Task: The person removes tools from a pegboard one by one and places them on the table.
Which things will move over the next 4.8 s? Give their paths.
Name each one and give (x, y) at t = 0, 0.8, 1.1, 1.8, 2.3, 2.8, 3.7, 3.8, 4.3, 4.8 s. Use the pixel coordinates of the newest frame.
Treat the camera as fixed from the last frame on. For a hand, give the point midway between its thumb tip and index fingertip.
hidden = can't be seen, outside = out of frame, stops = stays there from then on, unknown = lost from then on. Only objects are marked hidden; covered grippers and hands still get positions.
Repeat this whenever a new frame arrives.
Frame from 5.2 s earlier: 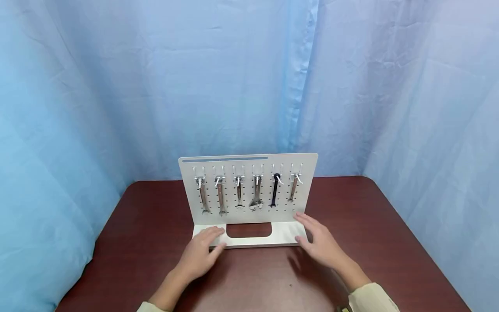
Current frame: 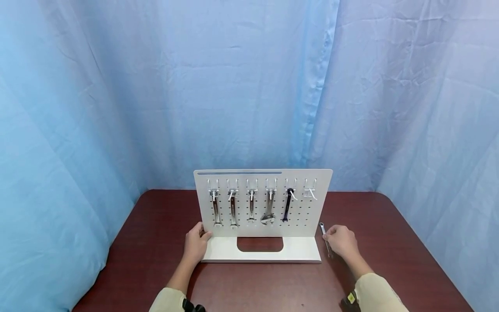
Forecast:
purple combination wrench: (288, 205) (288, 205) (288, 205) (284, 207) (292, 214) (296, 222) (324, 228) (329, 230) (339, 233) (336, 240)
right hand: (329, 235) (320, 211) (303, 205) (289, 205) (294, 209) (297, 216) (324, 220) (330, 220) (339, 226) (337, 233)

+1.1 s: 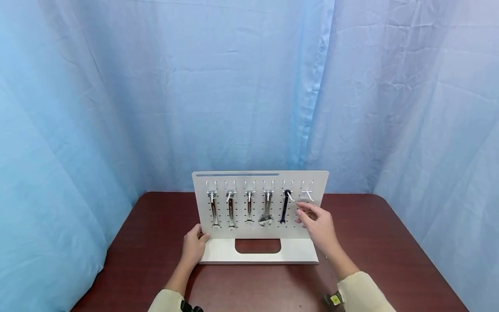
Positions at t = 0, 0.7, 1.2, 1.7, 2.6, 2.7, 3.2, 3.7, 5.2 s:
purple combination wrench: (285, 206) (282, 209) (289, 215) (293, 223) (321, 229) (326, 231) (335, 234) (333, 241) hidden
right hand: (300, 206) (286, 206) (291, 210) (295, 217) (321, 221) (327, 222) (336, 227) (334, 235) (325, 226)

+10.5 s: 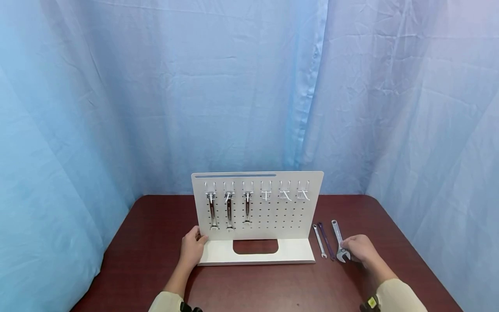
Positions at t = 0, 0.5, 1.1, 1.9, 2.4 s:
right hand: (345, 244) (345, 244) (346, 239) (268, 214) (249, 209)

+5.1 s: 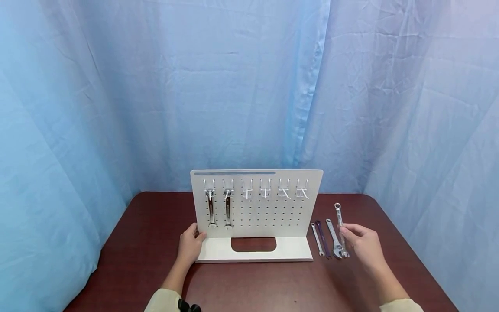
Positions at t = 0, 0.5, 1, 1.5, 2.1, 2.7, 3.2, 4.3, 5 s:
medium silver combination wrench: (342, 230) (349, 237) stops
large silver combination wrench: (228, 209) (228, 209) (228, 209) (228, 209) (228, 209) (228, 209) (228, 209) (224, 218) (228, 226)
right hand: (343, 225) (351, 233) (351, 237) (350, 238) (350, 237) (320, 221) (261, 214) (228, 215) (231, 224)

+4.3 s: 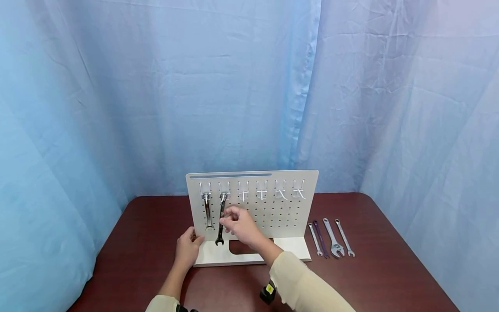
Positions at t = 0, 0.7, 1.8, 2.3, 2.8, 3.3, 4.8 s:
large silver combination wrench: (221, 220) (225, 229) (237, 239) (297, 241) (348, 244) (355, 239) hidden
right hand: (225, 218) (228, 227) (240, 236) (299, 238) (349, 238) (357, 234) (341, 220)

